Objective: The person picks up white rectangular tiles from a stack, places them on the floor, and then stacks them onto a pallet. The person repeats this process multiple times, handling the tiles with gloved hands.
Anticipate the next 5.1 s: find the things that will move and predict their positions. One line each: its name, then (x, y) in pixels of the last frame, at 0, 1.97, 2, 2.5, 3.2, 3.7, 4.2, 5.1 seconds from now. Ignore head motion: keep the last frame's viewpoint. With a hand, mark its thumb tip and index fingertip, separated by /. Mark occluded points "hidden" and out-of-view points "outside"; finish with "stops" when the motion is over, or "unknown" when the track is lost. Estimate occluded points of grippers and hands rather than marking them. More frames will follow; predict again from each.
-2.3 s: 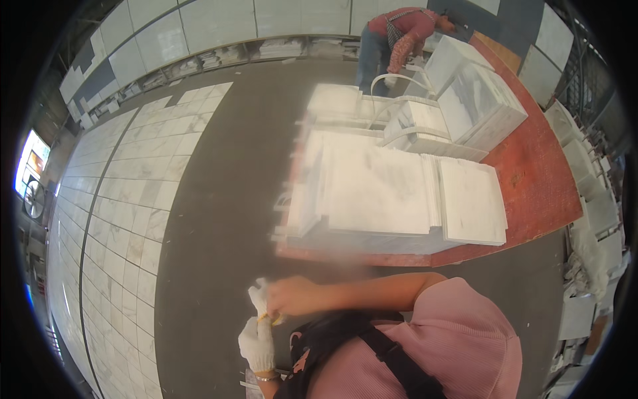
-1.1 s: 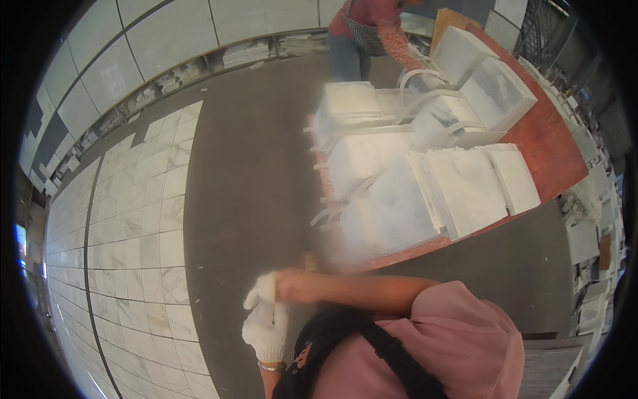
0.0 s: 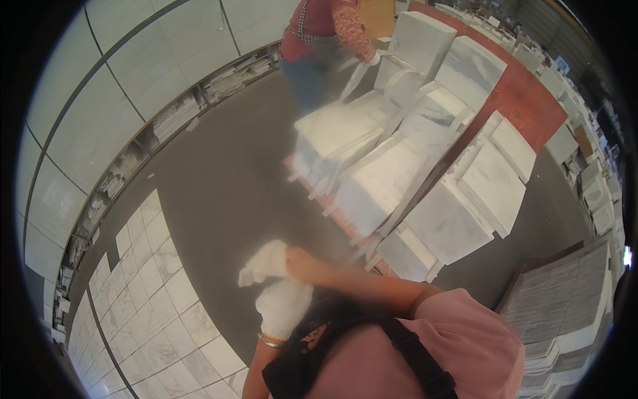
left hand: (305, 286)/(298, 292) (276, 120)/(277, 117) (275, 118)/(276, 116) (270, 115)/(266, 115) (286, 119)/(281, 114) (286, 118)/(278, 125) (291, 116)/(299, 113) (302, 107)/(296, 106)
right hand: (272, 268)/(265, 266) (263, 112)/(264, 113) (266, 109)/(266, 109) (281, 92)/(273, 104) (275, 114)/(278, 120) (257, 136)/(265, 138) (268, 102)/(264, 110) (299, 97)/(295, 76)

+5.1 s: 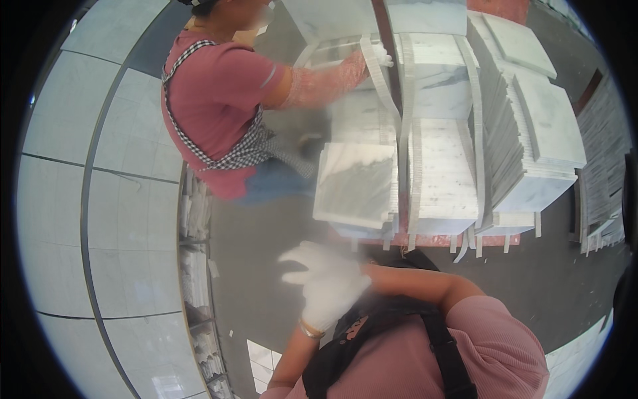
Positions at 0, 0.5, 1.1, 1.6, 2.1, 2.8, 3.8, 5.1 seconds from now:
left hand: (364, 278)/(352, 276) (329, 274)/(332, 276) (342, 277)/(340, 285) (356, 295)/(349, 303) (345, 285)/(341, 286) (347, 293)/(345, 296) (340, 279)/(333, 278) (335, 288)/(331, 300)
right hand: (355, 282)/(304, 248) (286, 232)/(269, 232) (305, 206)/(285, 215) (295, 223)/(271, 243) (277, 248)/(282, 262) (289, 276)/(286, 268) (330, 284)/(330, 276) (322, 287)/(317, 282)

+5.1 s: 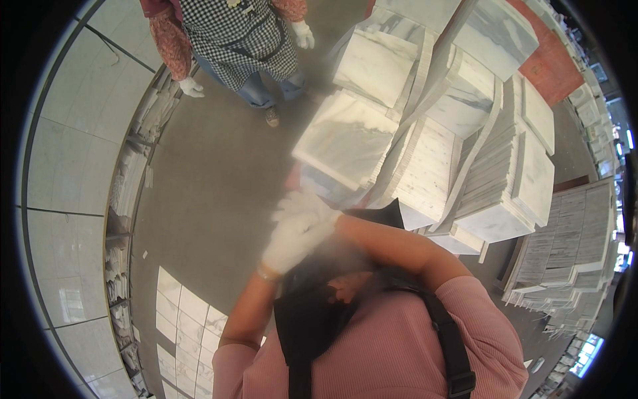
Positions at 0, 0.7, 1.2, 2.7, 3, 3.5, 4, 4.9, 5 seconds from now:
grey and white veined marble tile: (344, 140) (344, 140) (344, 140) (344, 140) (344, 140) (346, 139) (348, 138) (350, 206) (358, 207)
left hand: (329, 226)/(315, 239) (322, 223)/(311, 232) (273, 242)/(264, 237) (297, 217)/(290, 212) (289, 168)/(282, 167) (310, 149)/(298, 141) (311, 138)/(303, 137) (311, 217)/(311, 216) (317, 219)/(316, 215)
right hand: (289, 225)/(284, 219) (312, 217)/(318, 214) (392, 237)/(397, 233) (398, 274)/(393, 277) (390, 234)/(386, 235) (362, 174)/(367, 175) (372, 164)/(369, 174) (398, 230)/(392, 235) (405, 224)/(401, 222)

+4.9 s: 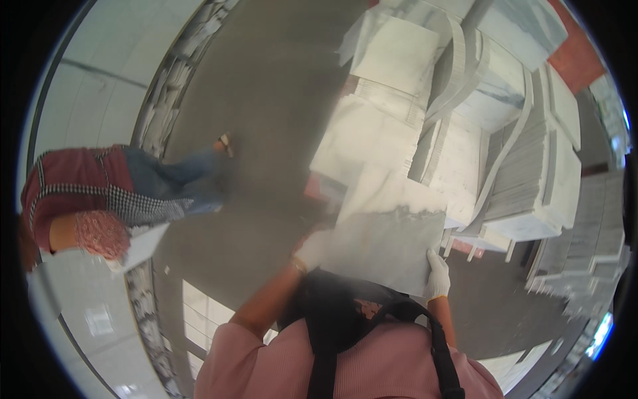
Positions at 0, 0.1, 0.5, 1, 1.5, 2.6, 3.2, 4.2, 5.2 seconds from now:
grey and white veined marble tile: (384, 229) (393, 232) (380, 248) (304, 311) (297, 328) (425, 265) (521, 236) (560, 194) (563, 191)
left hand: (342, 243)/(341, 239) (349, 245)/(347, 238) (341, 276)/(342, 265) (298, 336)/(299, 323) (310, 347)/(303, 338) (369, 285)/(369, 270) (488, 253)/(490, 237) (545, 205)/(533, 200) (346, 312)/(343, 311)
right hand: (433, 250)/(426, 251) (441, 244)/(436, 239) (443, 238)/(436, 230) (352, 269)/(355, 254) (331, 299)/(330, 291) (444, 261)/(441, 248) (537, 270)/(531, 264) (574, 206)/(567, 210) (473, 266)/(474, 262)

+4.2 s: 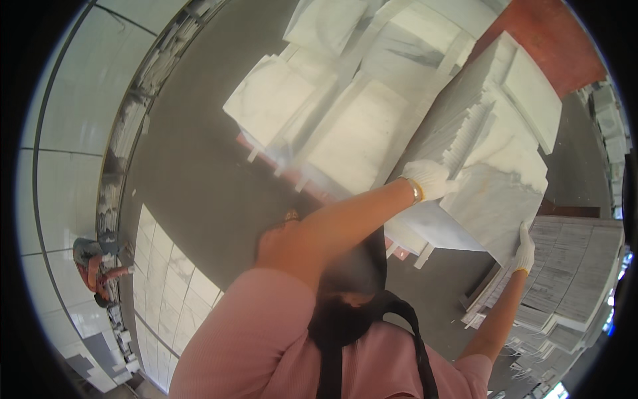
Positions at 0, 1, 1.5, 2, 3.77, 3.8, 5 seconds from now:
left hand: (453, 187)/(440, 180) (222, 244)/(222, 245) (240, 256)/(243, 261) (242, 269)/(245, 266) (217, 252)/(218, 248) (217, 250)/(218, 248) (313, 155)/(304, 159)
right hand: (525, 222)/(518, 229) (339, 239)/(349, 239) (372, 237)/(374, 235) (337, 197)/(340, 198) (356, 261)/(358, 261) (354, 263)/(354, 263) (361, 194)/(365, 201)

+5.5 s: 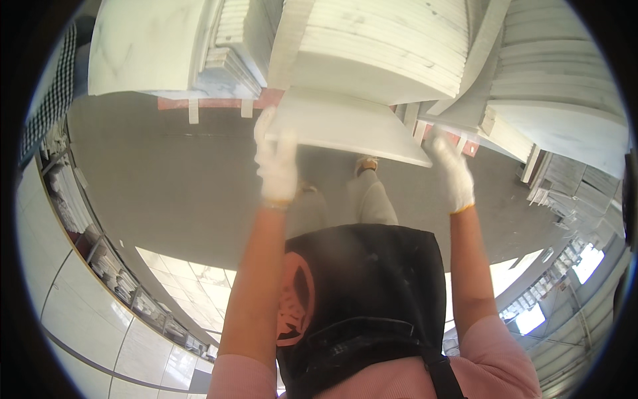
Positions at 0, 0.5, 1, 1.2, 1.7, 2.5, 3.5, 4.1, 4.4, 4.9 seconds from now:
plain white marble tile: (371, 72) (375, 59) (366, 88) (348, 108) (341, 111) (585, 267) (327, 275) (162, 307) (141, 314) (135, 312)
white marble tile: (351, 125) (337, 136) (347, 140) (357, 142) (333, 136) (359, 122) hidden hidden hidden hidden
left hand: (288, 134)/(272, 112) (297, 140)/(279, 120) (302, 131)/(283, 112) (303, 126)/(285, 109) (298, 126)/(276, 109) (306, 97)/(271, 94) (266, 254)/(276, 222) (189, 321)/(182, 301) (178, 335)/(169, 316) (160, 339)/(154, 328)
right hand: (436, 135)/(434, 123) (453, 81)/(444, 92) (450, 99)/(439, 108) (431, 125)/(434, 120) (368, 129)/(363, 117) (596, 250)/(596, 212) (444, 249)/(446, 190) (103, 284)/(113, 258) (77, 299)/(82, 279) (72, 295)/(96, 293)

